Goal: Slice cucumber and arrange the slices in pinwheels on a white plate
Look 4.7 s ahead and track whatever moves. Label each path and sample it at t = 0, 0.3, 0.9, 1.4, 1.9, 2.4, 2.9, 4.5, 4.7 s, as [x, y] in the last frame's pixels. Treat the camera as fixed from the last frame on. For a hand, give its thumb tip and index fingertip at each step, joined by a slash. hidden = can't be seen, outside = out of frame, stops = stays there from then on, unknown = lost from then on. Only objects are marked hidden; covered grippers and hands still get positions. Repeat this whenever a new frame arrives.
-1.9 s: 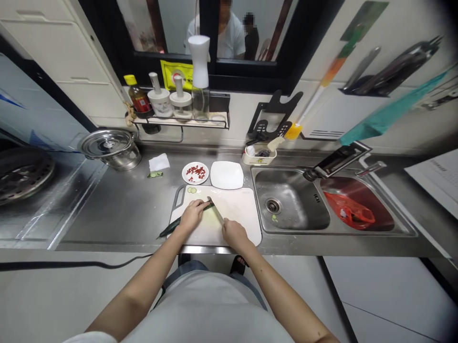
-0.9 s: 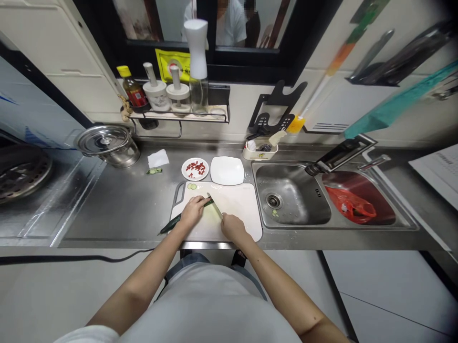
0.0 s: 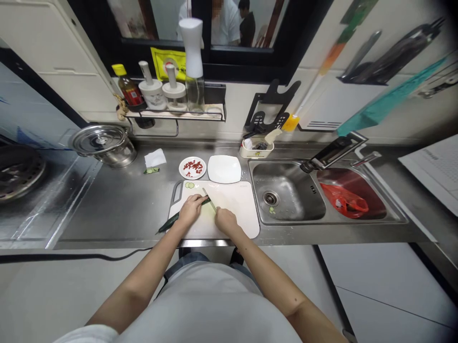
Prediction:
kitchen knife with black handle: [213, 206] [216, 212] [213, 205] [214, 207] [217, 213] [218, 213] [218, 212] [228, 213] [228, 213]
left hand: [200, 203]/[208, 197] [200, 203]/[208, 197] [200, 203]/[208, 197] [199, 203]/[208, 196] [200, 203]/[208, 197] [201, 203]/[208, 197] [200, 202]/[208, 196] [214, 199]/[214, 194] [215, 200]/[215, 197]
right hand: [220, 213]/[217, 213] [223, 219]/[220, 219] [219, 213]/[217, 213] [221, 215]/[218, 215] [224, 221]/[222, 221] [224, 221]/[223, 221] [225, 221]/[223, 221] [230, 221]/[230, 209] [231, 222]/[231, 210]

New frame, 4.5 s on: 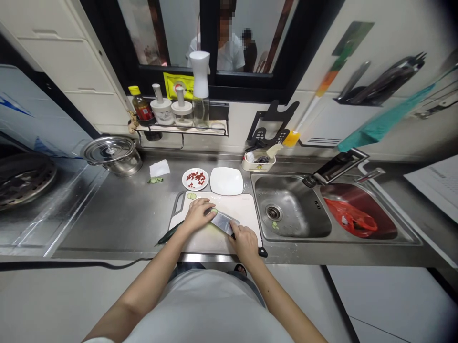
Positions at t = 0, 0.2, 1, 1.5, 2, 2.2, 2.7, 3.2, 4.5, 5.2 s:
kitchen knife with black handle: [229, 227] [229, 226] [232, 224] [233, 224] [233, 224] [233, 224] [232, 222] [224, 218] [215, 215] [218, 222]
thin round cucumber slice: [214, 211] [214, 210] [195, 199] stops
left hand: [215, 211]/[215, 206] [216, 212]/[216, 209] [194, 199]/[194, 197] [193, 197]/[193, 196] [194, 198]/[196, 198] [194, 198]/[196, 197] [198, 205]/[199, 205] [203, 209]/[204, 209] [206, 213]/[209, 209] [207, 213]/[210, 210]
right hand: [231, 235]/[231, 222] [232, 236]/[232, 223] [237, 233]/[237, 223] [237, 231]/[237, 224] [236, 231]/[237, 225] [236, 231]/[237, 224] [237, 228]/[236, 225] [229, 225]/[228, 226] [220, 223]/[220, 225] [226, 231]/[223, 232]

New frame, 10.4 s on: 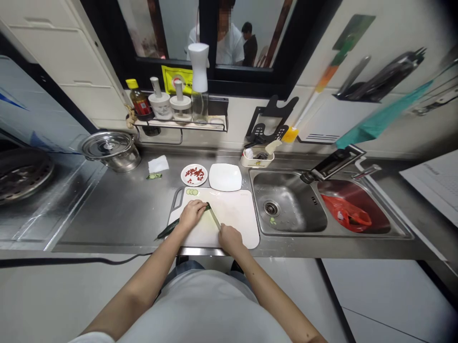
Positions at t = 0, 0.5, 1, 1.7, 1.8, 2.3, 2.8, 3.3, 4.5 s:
kitchen knife with black handle: [217, 222] [213, 215] [218, 225] [227, 224] [229, 223] [231, 223] [232, 227] [234, 223] [233, 221]
thin round cucumber slice: hidden hidden hidden [215, 208] [218, 207] [215, 208] [215, 213] [204, 199] [199, 193]
left hand: [206, 207]/[209, 205] [205, 207]/[209, 205] [205, 208]/[209, 206] [205, 206]/[207, 204] [205, 206]/[207, 204] [206, 201]/[206, 197] [214, 213]/[216, 211] [203, 198]/[202, 198] [195, 193]/[197, 192]
right hand: [224, 231]/[221, 231] [220, 225]/[217, 224] [225, 235]/[223, 234] [234, 231]/[232, 230] [235, 230]/[233, 228] [236, 234]/[236, 220] [237, 237]/[237, 223] [240, 233]/[240, 222] [238, 229]/[237, 221]

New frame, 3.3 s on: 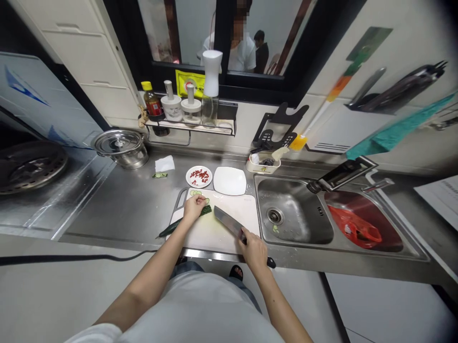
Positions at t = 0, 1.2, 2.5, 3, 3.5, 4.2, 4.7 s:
kitchen knife with black handle: [236, 228] [235, 226] [219, 214] [217, 215] [219, 219] stops
left hand: [206, 200]/[205, 200] [198, 195]/[200, 194] [208, 210]/[210, 208] stops
right hand: [241, 239]/[242, 228] [239, 234]/[239, 226] [223, 221]/[222, 223] [221, 221]/[220, 223] [225, 228]/[223, 229] stops

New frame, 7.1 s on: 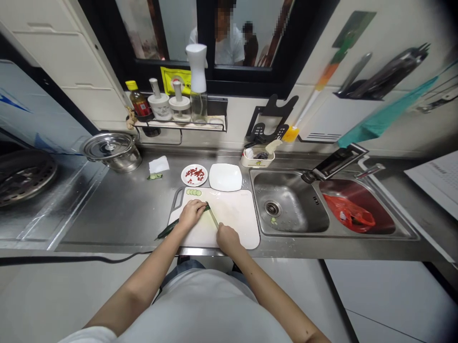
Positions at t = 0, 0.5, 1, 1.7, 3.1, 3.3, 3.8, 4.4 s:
kitchen knife with black handle: [216, 222] [213, 216] [214, 219] [217, 224] [234, 219] stops
thin round cucumber slice: hidden hidden hidden hidden [215, 203] [214, 204] [205, 197] [201, 193]
left hand: [205, 206]/[208, 205] [205, 206]/[208, 205] [205, 206]/[208, 205] [205, 206]/[207, 205] [205, 199]/[207, 196] [214, 204]/[214, 201] [204, 196]/[204, 196] [198, 193]/[199, 190]
right hand: [222, 230]/[220, 230] [221, 225]/[217, 225] [221, 228]/[218, 227] [224, 234]/[221, 233] [240, 228]/[240, 216] [240, 228]/[239, 215] [243, 231]/[242, 219] [242, 229]/[240, 220]

